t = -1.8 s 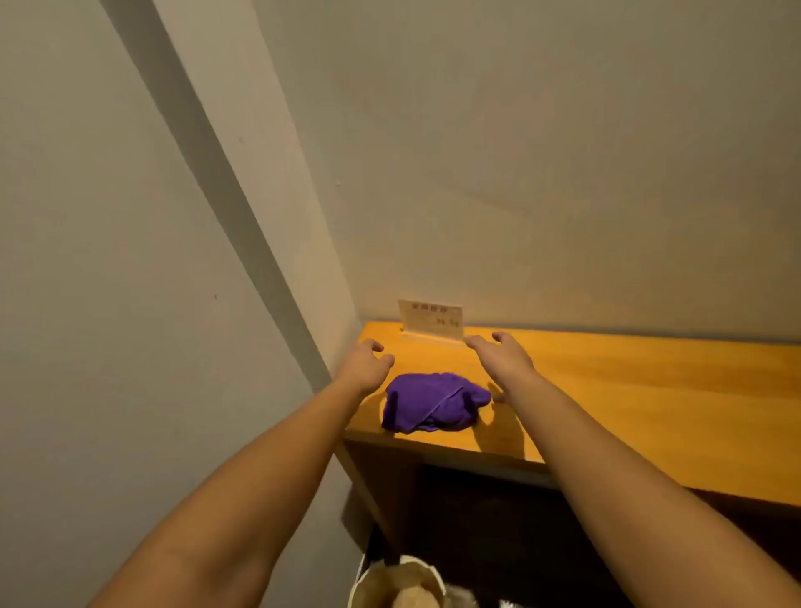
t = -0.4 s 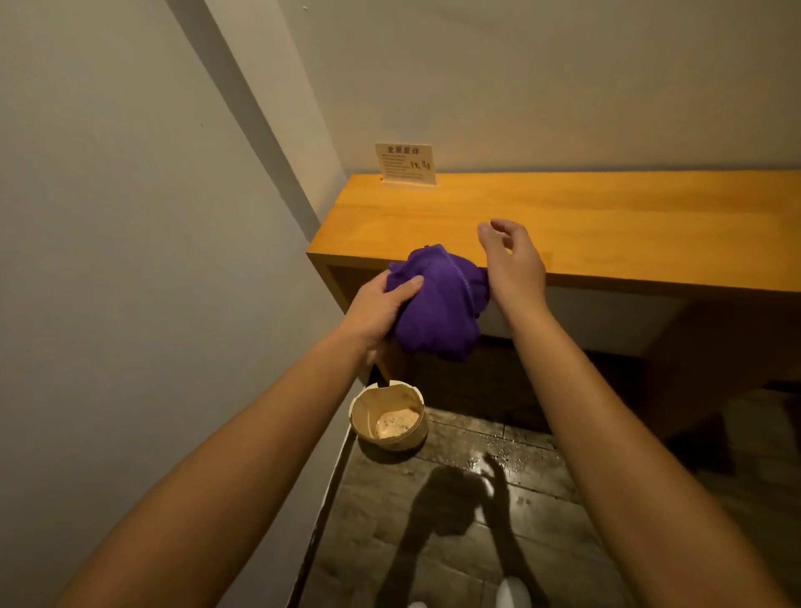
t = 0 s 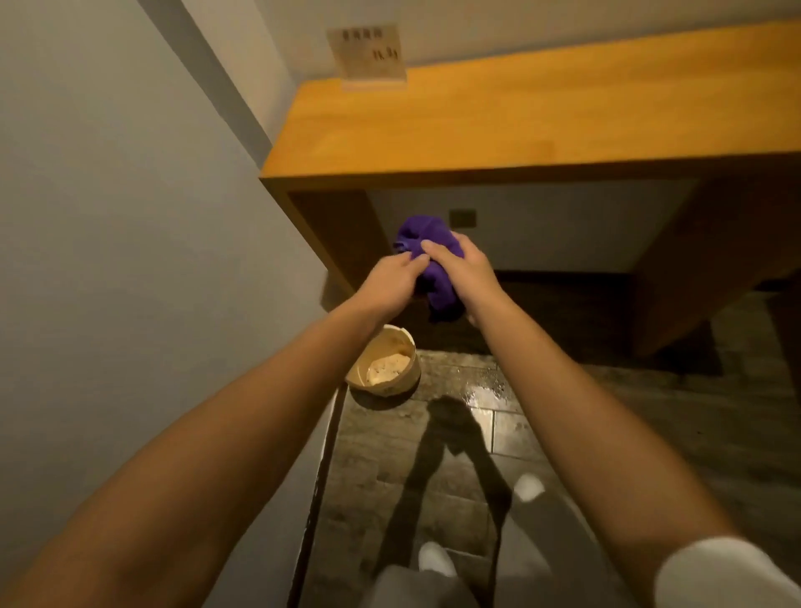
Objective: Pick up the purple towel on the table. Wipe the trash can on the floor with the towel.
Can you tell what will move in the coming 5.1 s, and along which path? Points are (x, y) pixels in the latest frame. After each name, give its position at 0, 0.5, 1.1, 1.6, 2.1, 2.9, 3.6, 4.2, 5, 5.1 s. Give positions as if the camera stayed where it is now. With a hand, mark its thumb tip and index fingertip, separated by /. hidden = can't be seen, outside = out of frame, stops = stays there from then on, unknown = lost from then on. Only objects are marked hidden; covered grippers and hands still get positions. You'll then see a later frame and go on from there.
purple towel: (431, 261) (448, 316) (445, 327) (436, 335) (429, 360) (459, 357) (477, 365) (449, 349) (462, 359) (446, 357)
beige plastic trash can: (384, 362) (384, 362) (374, 355) (433, 360) (442, 364) (431, 365) (425, 356) (434, 357) (429, 357) (428, 353)
left hand: (422, 254)/(435, 262) (409, 343)/(391, 321) (413, 362)/(410, 365) (408, 352)/(414, 356) (411, 343)/(424, 350) (417, 353)/(422, 362) (436, 361)/(433, 366) (428, 346)/(429, 356) (424, 348)/(427, 348) (422, 342)/(428, 342)
right hand: (418, 241)/(431, 232) (443, 307)/(448, 299) (441, 318)/(443, 314) (433, 325)/(435, 325) (419, 353)/(420, 338) (460, 348)/(464, 339) (477, 352)/(481, 349) (448, 341)/(454, 328) (465, 351)/(472, 340) (447, 348)/(451, 335)

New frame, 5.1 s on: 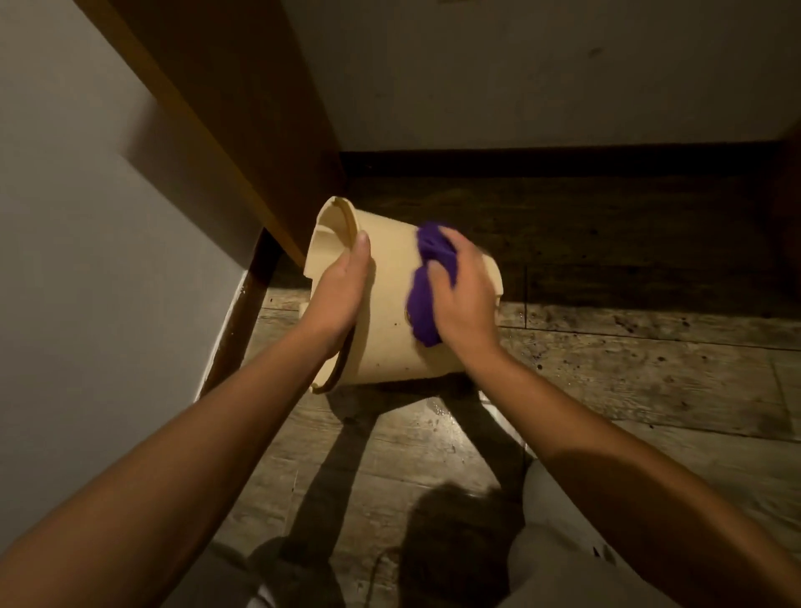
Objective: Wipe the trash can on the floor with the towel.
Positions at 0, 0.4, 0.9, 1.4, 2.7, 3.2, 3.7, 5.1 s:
purple towel: (431, 282) (488, 294) (477, 299) (424, 284) (415, 267) (408, 244) (481, 257) (444, 259)
beige plastic trash can: (394, 298) (401, 317) (403, 324) (418, 299) (402, 289) (414, 254) (414, 264) (403, 265)
left hand: (367, 230)/(386, 246) (351, 244)/(374, 261) (363, 240)/(377, 263) (393, 254)/(418, 259) (378, 240)/(391, 250) (380, 189)/(411, 212) (396, 215)/(400, 230) (398, 198)/(397, 207)
right hand: (434, 262)/(445, 229) (492, 274)/(507, 257) (480, 287)/(497, 263) (414, 287)/(428, 252) (406, 258)/(415, 227) (402, 222)/(403, 191) (487, 236)/(498, 218) (447, 255)/(454, 222)

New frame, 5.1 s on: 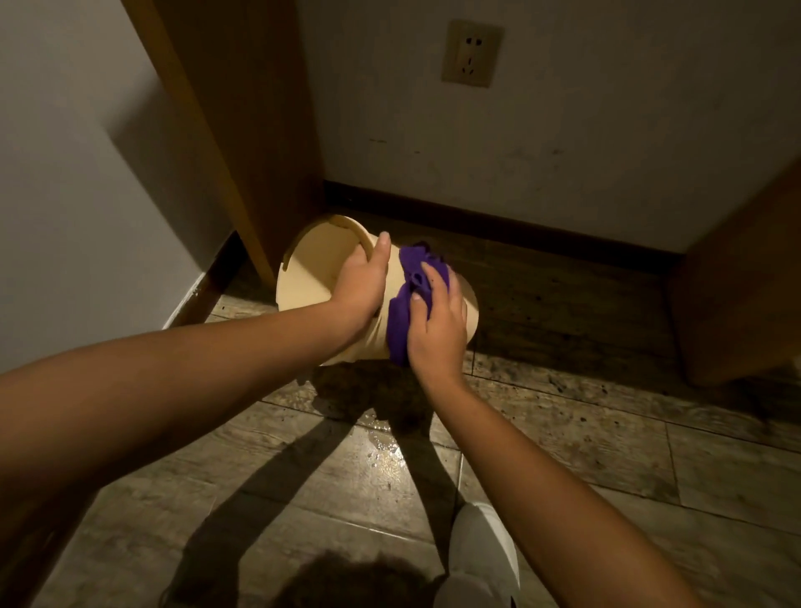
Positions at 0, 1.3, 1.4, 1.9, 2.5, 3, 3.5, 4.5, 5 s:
purple towel: (414, 296) (480, 325) (471, 308) (409, 293) (482, 318) (395, 280) (470, 318) (391, 277) (466, 319)
beige plastic trash can: (376, 295) (378, 299) (379, 296) (376, 300) (385, 301) (385, 301) (379, 305) (397, 305) (391, 329)
left hand: (384, 232)/(378, 240) (335, 238)/(330, 246) (339, 234)/(338, 243) (335, 237)/(336, 249) (342, 235)/(352, 258) (343, 231)/(353, 250) (333, 231)/(334, 249) (357, 226)/(391, 259) (344, 235)/(368, 270)
right hand: (418, 292)/(429, 264) (485, 311)/(511, 296) (480, 291)/(507, 271) (400, 302)/(425, 273) (481, 306)/(514, 294) (394, 277)/(416, 238) (464, 336)/(487, 305) (374, 310)/(378, 275) (457, 326)/(479, 302)

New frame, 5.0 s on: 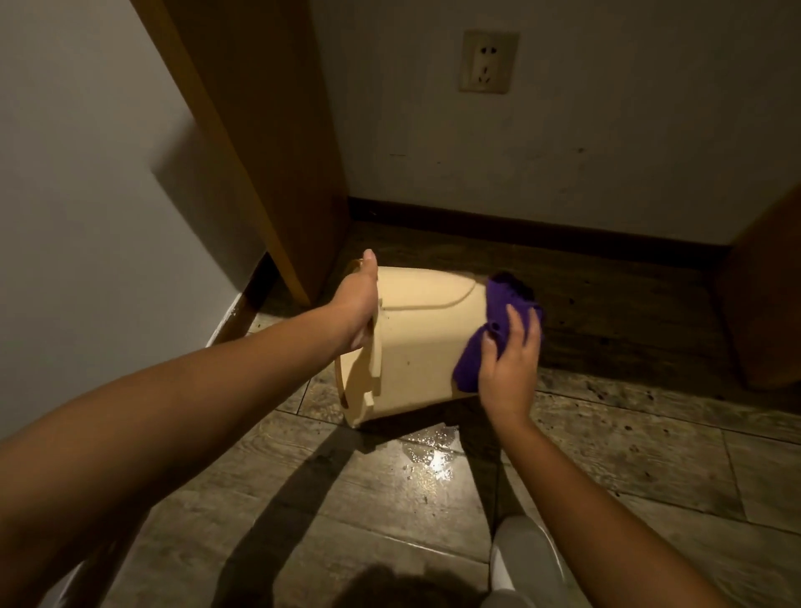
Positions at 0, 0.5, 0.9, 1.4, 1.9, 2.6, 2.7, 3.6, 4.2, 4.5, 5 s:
purple towel: (496, 327) (457, 292) (417, 284) (453, 371) (419, 301) (533, 332) (503, 331) (549, 358) (481, 314) (455, 308) (493, 306)
beige plastic trash can: (419, 341) (423, 327) (421, 331) (411, 319) (428, 340) (445, 342) (445, 340) (439, 344) (428, 316) stops
left hand: (369, 251)/(394, 284) (385, 246)/(415, 273) (375, 231)/(427, 266) (392, 237)/(391, 256) (386, 256)/(402, 273) (435, 296)/(436, 287) (432, 286)/(433, 284) (412, 271)/(421, 289) (442, 299)/(425, 294) (424, 279)/(444, 286) (426, 269)/(430, 271)
right hand: (487, 335)/(508, 309) (465, 270)/(476, 243) (408, 302)/(413, 275) (447, 376)/(452, 354) (417, 303)/(431, 271) (548, 317)/(565, 302) (521, 318)/(538, 298) (567, 342)/(583, 336) (498, 295)/(509, 278) (453, 319)/(467, 290) (501, 289)/(513, 267)

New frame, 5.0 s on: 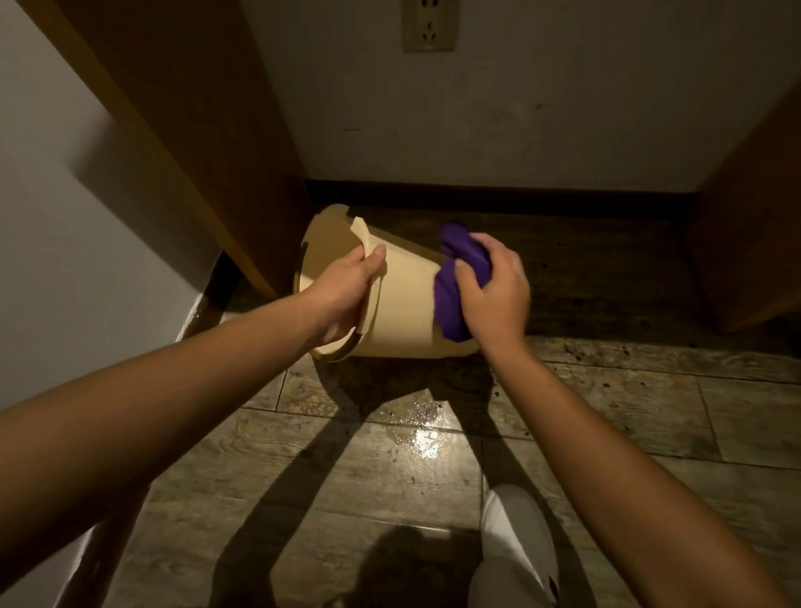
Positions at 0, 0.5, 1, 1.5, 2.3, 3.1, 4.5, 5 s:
purple towel: (458, 280) (434, 292) (515, 306) (463, 267) (408, 294) (453, 340) (453, 289) (437, 261)
beige plastic trash can: (390, 292) (399, 293) (404, 306) (419, 296) (430, 291) (393, 279) (413, 274) (396, 260)
left hand: (382, 249)/(389, 250) (379, 252)/(385, 252) (371, 243)/(377, 257) (384, 270)/(388, 242) (372, 235)/(392, 238) (348, 216)/(356, 226) (420, 219)/(428, 259) (389, 249)/(394, 254)
right hand: (464, 262)/(475, 238) (431, 273)/(447, 258) (523, 281)/(542, 271) (472, 232)/(478, 243) (393, 329)/(397, 294) (438, 341)/(457, 310) (416, 209)/(448, 230) (437, 202)/(457, 195)

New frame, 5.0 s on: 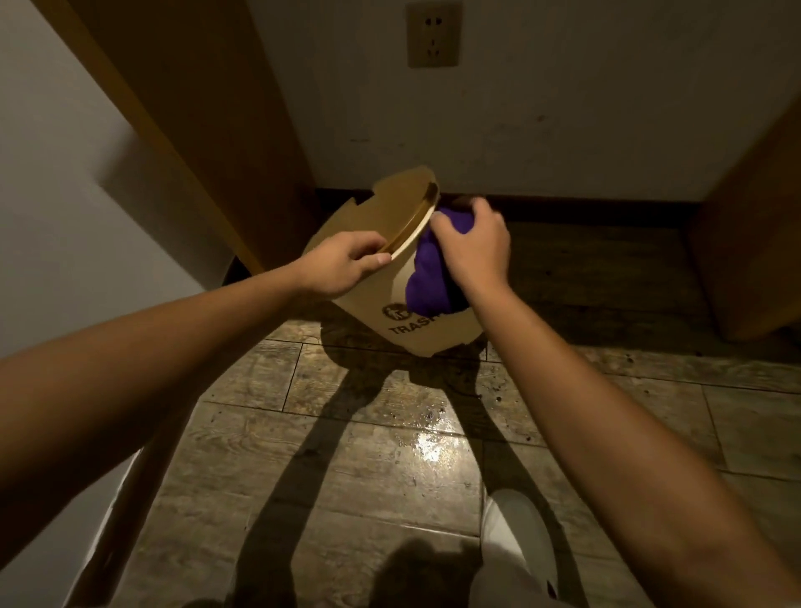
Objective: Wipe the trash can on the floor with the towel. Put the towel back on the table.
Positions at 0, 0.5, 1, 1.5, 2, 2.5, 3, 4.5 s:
purple towel: (437, 267) (452, 330) (407, 316) (381, 338) hidden hidden hidden hidden
beige plastic trash can: (396, 266) (385, 260) (323, 302) (285, 307) (282, 298) stops
left hand: (390, 255)/(395, 260) (364, 246)/(370, 238) (332, 311)/(355, 291) (267, 359)/(283, 315) unknown
right hand: (437, 210)/(457, 204) (450, 281)/(461, 274) (379, 259)/(391, 268) (326, 291)/(355, 289) unknown

